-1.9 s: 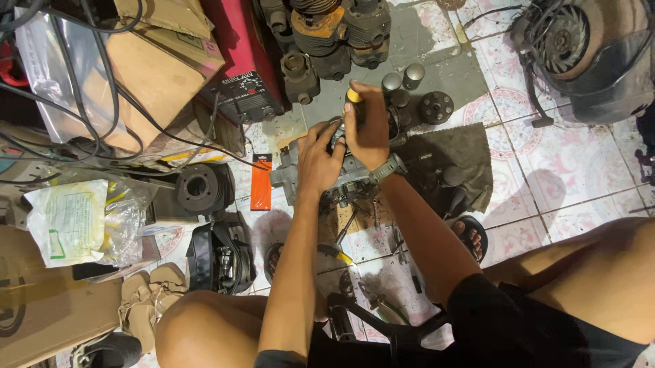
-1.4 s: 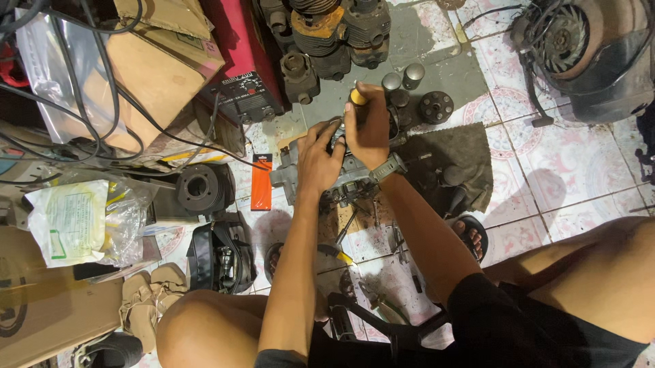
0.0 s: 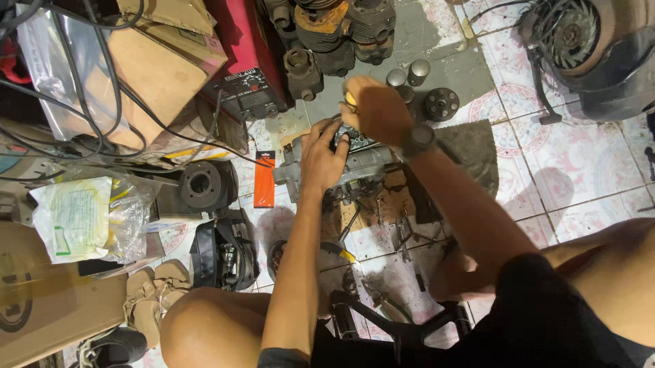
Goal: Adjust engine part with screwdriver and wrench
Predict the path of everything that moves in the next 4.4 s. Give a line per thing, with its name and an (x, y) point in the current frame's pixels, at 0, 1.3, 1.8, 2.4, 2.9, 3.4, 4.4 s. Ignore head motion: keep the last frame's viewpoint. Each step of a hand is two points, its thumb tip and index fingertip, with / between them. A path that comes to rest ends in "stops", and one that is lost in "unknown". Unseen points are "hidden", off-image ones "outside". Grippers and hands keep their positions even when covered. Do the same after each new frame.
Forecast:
right hand: (340, 111)/(349, 98) (348, 92)/(355, 93) (339, 109)/(347, 100) (341, 98)/(350, 90) (341, 105)/(349, 101) (348, 93)/(360, 95) (411, 209)/(422, 206)

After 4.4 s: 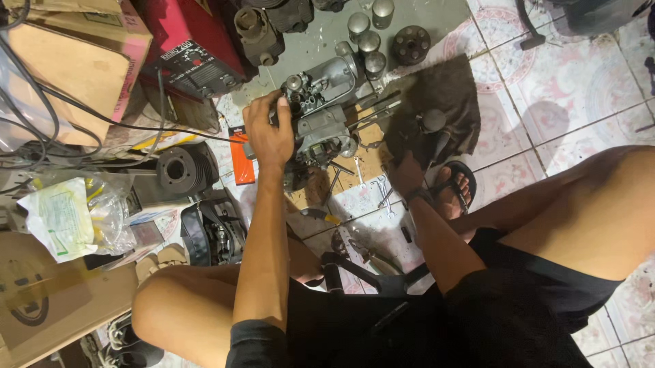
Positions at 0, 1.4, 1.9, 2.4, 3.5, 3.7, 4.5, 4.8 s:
left hand: (282, 99)/(279, 92) (279, 101)/(279, 94) (270, 102)/(271, 92) (259, 106)/(269, 98) stops
right hand: (390, 163)/(402, 159) (404, 140)/(413, 134) (421, 107)/(428, 107) (414, 123)/(416, 124) (391, 162)/(391, 162) (383, 166)/(381, 166) (382, 185)/(383, 175) (380, 188)/(388, 189)

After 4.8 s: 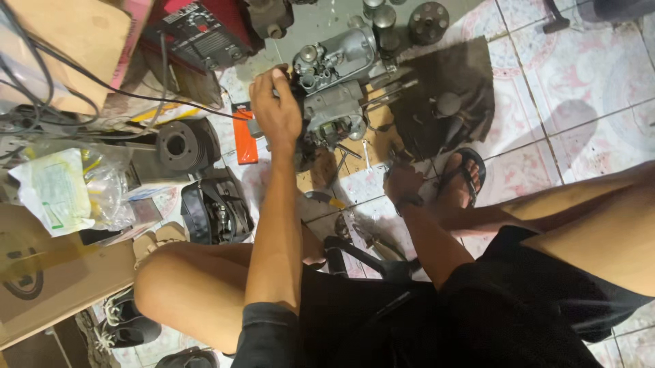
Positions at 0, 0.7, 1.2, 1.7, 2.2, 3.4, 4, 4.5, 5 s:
small metal wrench: hidden hidden (316, 30) (297, 43) (292, 56) (294, 57) (290, 53) (283, 44) (286, 55)
left hand: (274, 74)/(283, 75) (274, 75)/(281, 70) (278, 81)/(282, 65) (270, 78)/(275, 64) (272, 74)/(276, 65) (294, 73)/(291, 62) (299, 63)/(295, 61) (300, 67)/(292, 63) (296, 63)/(293, 62)
right hand: (386, 174)/(394, 175) (397, 135)/(407, 132) (315, 40)/(312, 33) (301, 49)/(298, 33) (296, 59)/(294, 46) (289, 54)/(291, 50) (287, 56)/(282, 39) (284, 49)/(280, 33) (277, 48)/(292, 48)

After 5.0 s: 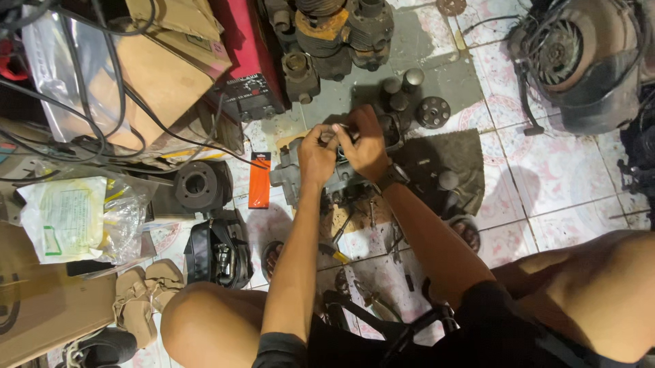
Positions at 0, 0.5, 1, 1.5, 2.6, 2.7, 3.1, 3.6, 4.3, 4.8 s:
small metal wrench: (342, 131) (341, 133) (336, 127) (339, 128) (337, 120) (340, 122) (336, 132) (338, 130) (332, 121) (340, 121)
left hand: (340, 134)/(337, 132) (342, 136)/(337, 133) (342, 134)/(336, 130) (327, 139)/(330, 130) (340, 137)/(338, 131) (341, 138)/(338, 131) (337, 136)/(336, 132) (342, 136)/(339, 132) (325, 142)/(333, 132) (335, 139)/(336, 131)
right hand: (335, 125)/(348, 126) (347, 127)/(338, 124) (342, 129)/(335, 119) (331, 130)/(338, 122) (340, 124)/(335, 111) (337, 124)/(341, 114) (333, 127)/(345, 129) (343, 130)/(332, 126) (329, 126)/(343, 126) (346, 126)/(342, 120)

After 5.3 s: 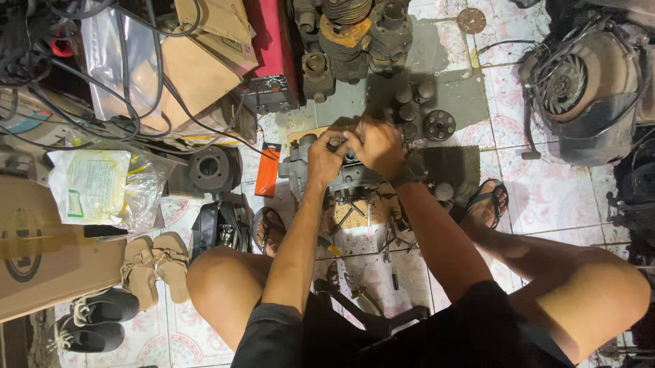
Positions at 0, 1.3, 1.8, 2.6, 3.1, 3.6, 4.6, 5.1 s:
small metal wrench: hidden (345, 125) (353, 132) (351, 138) (351, 137) (347, 126) (346, 131) (353, 139)
left hand: (350, 145)/(346, 138) (348, 144)/(349, 140) (351, 144)/(350, 137) (350, 142)/(348, 139) (333, 147)/(348, 137) (338, 148)/(347, 138) (348, 143)/(348, 138) (351, 144)/(348, 140)
right hand: (344, 135)/(362, 134) (341, 126)/(340, 118) (346, 134)/(353, 127) (353, 143)/(346, 137) (350, 138)/(348, 132) (341, 128)/(345, 114) (343, 136)/(355, 141) (352, 142)/(347, 136)

